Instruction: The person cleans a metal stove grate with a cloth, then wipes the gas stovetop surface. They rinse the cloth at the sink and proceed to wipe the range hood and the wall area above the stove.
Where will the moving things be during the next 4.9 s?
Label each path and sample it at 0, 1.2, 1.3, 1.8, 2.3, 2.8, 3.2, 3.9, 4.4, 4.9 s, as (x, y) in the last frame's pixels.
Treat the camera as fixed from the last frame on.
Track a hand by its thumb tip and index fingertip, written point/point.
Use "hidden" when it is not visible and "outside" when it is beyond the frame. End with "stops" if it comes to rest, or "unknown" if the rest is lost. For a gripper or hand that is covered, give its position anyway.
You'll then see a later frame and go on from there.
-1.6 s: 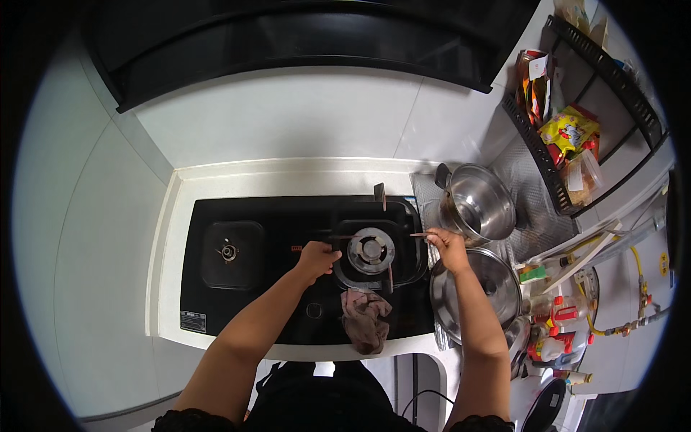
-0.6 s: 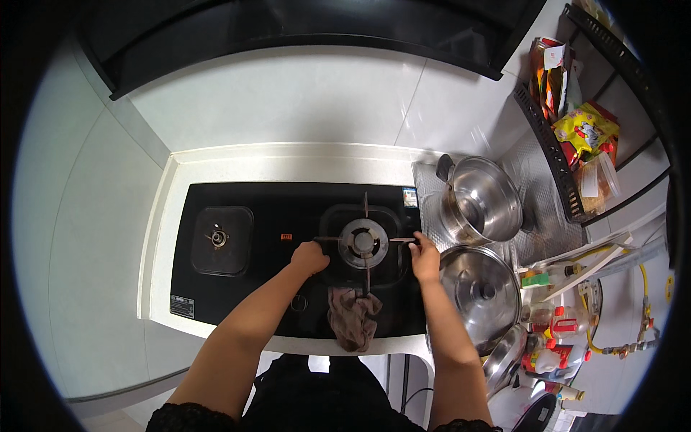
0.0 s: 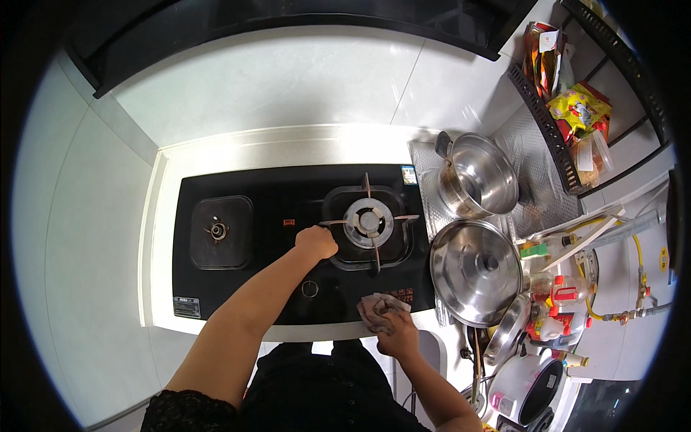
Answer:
black metal stove grate: (368, 225) (377, 224) (385, 224) (421, 281) (386, 307) (381, 366) (392, 392) (413, 380) (436, 390) (424, 377)
pinkish-grey cleaning cloth: (380, 311) (383, 315) (400, 310) (396, 258) (425, 297) (445, 376) (443, 398) (420, 430) (374, 409) (377, 411)
left hand: (332, 241)/(321, 239) (369, 206)/(360, 208) (359, 189)/(351, 200) (361, 245)/(379, 250) (354, 282)/(357, 291) (354, 333)/(346, 339) (364, 371)/(356, 374) (372, 377)/(368, 384) (399, 397)/(401, 404) (376, 374)/(371, 383)
right hand: (382, 330)/(384, 314) (387, 328)/(389, 307) (416, 328)/(408, 306) (378, 279)/(416, 269) (432, 316)/(460, 307) (446, 388)/(467, 377) (437, 411)/(462, 403) outside (373, 427)/(392, 421) (371, 428)/(384, 423)

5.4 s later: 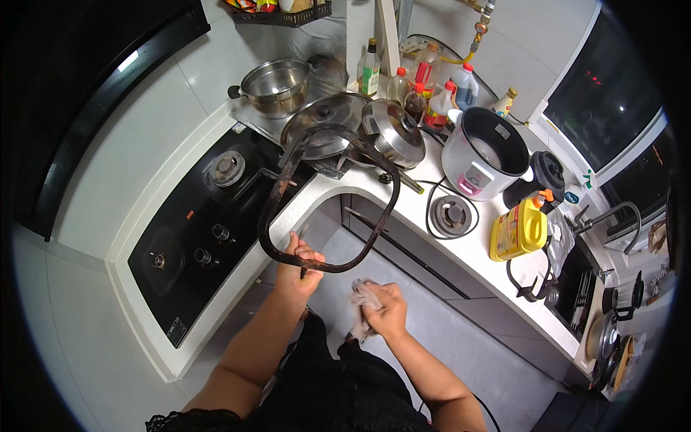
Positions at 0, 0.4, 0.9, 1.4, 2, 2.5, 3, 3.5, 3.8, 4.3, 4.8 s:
black metal stove grate: (330, 199) (327, 197) (348, 219) (330, 249) (321, 240) (323, 241) (329, 257) (337, 263) (334, 252) (324, 241) (278, 203)
pinkish-grey cleaning cloth: (364, 305) (363, 270) (341, 257) (374, 266) (379, 256) (395, 232) (357, 231) (370, 243) (411, 222) (407, 252) (373, 230)
left hand: (288, 230)/(296, 242) (287, 233)/(296, 245) (292, 225)/(304, 238) (327, 267)/(311, 264) (246, 179)/(297, 207) (302, 245)/(305, 246) (304, 271)/(304, 273) (308, 274)/(310, 276) (284, 269)/(291, 269) (250, 258)/(261, 257) (229, 233)/(236, 230)
right hand: (367, 298)/(368, 280) (362, 293)/(362, 271) (356, 256)/(343, 251) (372, 287)/(382, 261) (384, 268)/(386, 251) (404, 250)/(404, 212) (368, 237)/(356, 220) (373, 242)/(363, 222) (423, 214)/(407, 196) (407, 244)/(392, 236) (379, 207)/(371, 199)

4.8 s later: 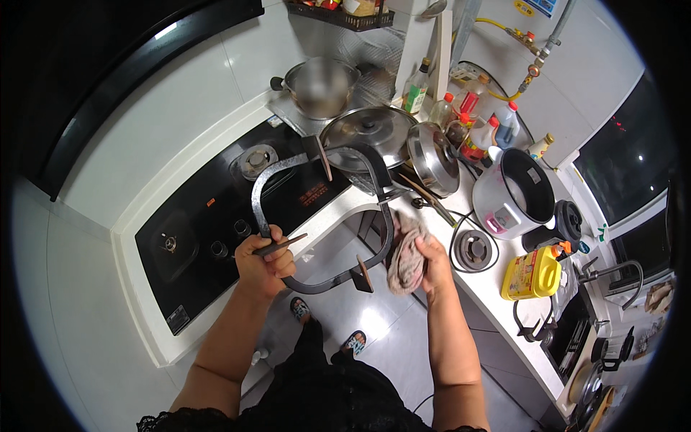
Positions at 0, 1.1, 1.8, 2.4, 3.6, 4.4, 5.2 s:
black metal stove grate: (322, 217) (324, 227) (320, 197) (354, 216) (336, 210) (340, 211) (325, 192)
pinkish-grey cleaning cloth: (406, 257) (381, 253) (371, 262) (412, 235) (385, 267) (385, 262) (422, 264)
left hand: (264, 239)/(272, 237) (268, 245)/(281, 246) (263, 221)/(271, 221) (279, 215)/(298, 193) (267, 203)/(271, 206) (276, 219)/(280, 222) (268, 210)/(271, 214)
right hand: (417, 237)/(408, 226) (392, 242)/(387, 231) (385, 240)/(373, 231) (419, 224)/(414, 205) (388, 262)/(395, 249) (382, 261)/(401, 242) (417, 270)/(419, 250)

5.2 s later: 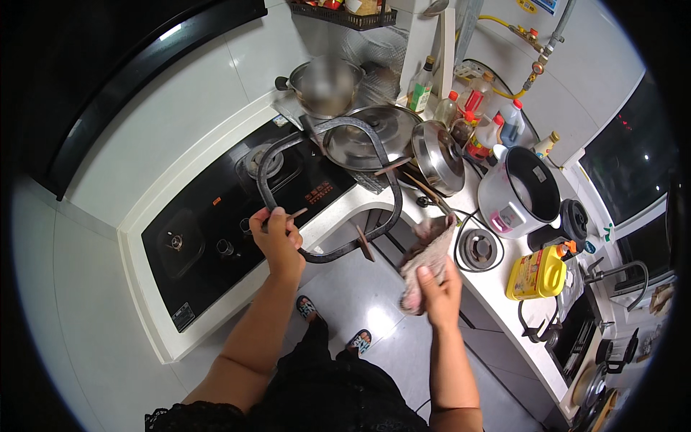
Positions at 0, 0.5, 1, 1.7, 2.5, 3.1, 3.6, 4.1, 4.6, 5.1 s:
black metal stove grate: (329, 190) (349, 197) (358, 192) (340, 193) (358, 244) (376, 278) (359, 287) (363, 295) (365, 298) (371, 303)
pinkish-grey cleaning cloth: (425, 262) (378, 263) (376, 285) (383, 287) (457, 235) (397, 228) (401, 262) (394, 272) (414, 269) (399, 273)
left hand: (273, 208)/(276, 211) (317, 216)/(292, 209) (288, 209)/(301, 218) (261, 218)/(283, 229) (320, 280)/(296, 234) (359, 294)/(353, 244) (355, 301)/(352, 256) (363, 307)/(360, 262) (366, 309)/(363, 264) (370, 315)/(371, 273)
right hand: (420, 268)/(423, 248) (383, 277)/(396, 242) (379, 289)/(406, 267) (382, 288)/(391, 260) (466, 242)/(462, 199) (404, 258)/(401, 223) (413, 277)/(405, 252) (403, 274)/(400, 265) (425, 279)/(415, 263) (410, 279)/(400, 266)

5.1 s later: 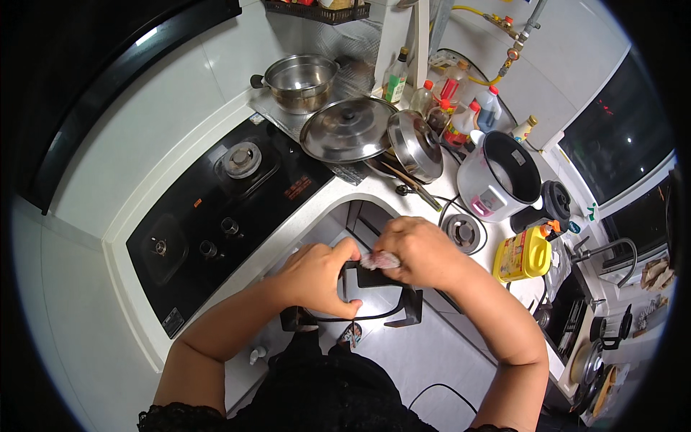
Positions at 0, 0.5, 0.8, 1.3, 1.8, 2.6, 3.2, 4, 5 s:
black metal stove grate: (354, 292) (342, 288) (340, 285) (357, 242) (350, 245) (353, 248) (290, 197) (280, 161) (248, 145)
pinkish-grey cleaning cloth: (380, 260) (395, 253) (415, 227) (334, 252) (329, 269) (335, 252) (383, 284) (271, 220) (312, 158)
left hand: (355, 304)/(352, 262) (343, 300)/(340, 256) (335, 289)/(327, 246) (311, 238)/(298, 223) (326, 261)/(300, 233) (329, 266)/(303, 238) (239, 214)/(238, 216) (251, 198)/(236, 190) (216, 198)/(220, 195)
right hand: (392, 266)/(380, 253) (407, 258)/(401, 246) (420, 233)/(418, 220) (350, 206)/(337, 208) (327, 221)/(320, 221) (329, 226)/(329, 221) (378, 273)/(379, 250) (258, 211)/(260, 188) (320, 164)/(326, 159)

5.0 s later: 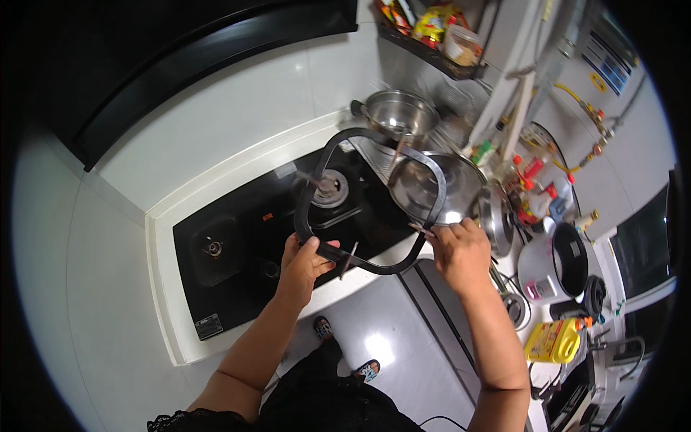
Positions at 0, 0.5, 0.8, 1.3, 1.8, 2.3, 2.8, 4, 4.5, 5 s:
black metal stove grate: (371, 201) (322, 189) (331, 191) (328, 194) (329, 194) (328, 188) stops
pinkish-grey cleaning cloth: (428, 230) hidden hidden hidden hidden hidden (264, 220) (244, 198) (254, 210) (255, 251)
left hand: (313, 237)/(312, 230) (288, 210)/(278, 202) (301, 213)/(288, 210) (301, 219)/(288, 217) (303, 217)/(289, 216) (306, 214)/(283, 210) (258, 222)/(266, 219) (204, 287)/(200, 282) (203, 289)/(199, 284) (204, 291)/(204, 288)
right hand: (433, 239)/(440, 236) (367, 179)/(376, 176) (366, 172)/(372, 169) (360, 181)/(365, 178) (360, 180)/(365, 178) (363, 171)/(363, 162) (266, 190)/(263, 192) (247, 200)/(251, 184) (251, 204)/(252, 199) (257, 238)/(253, 232)

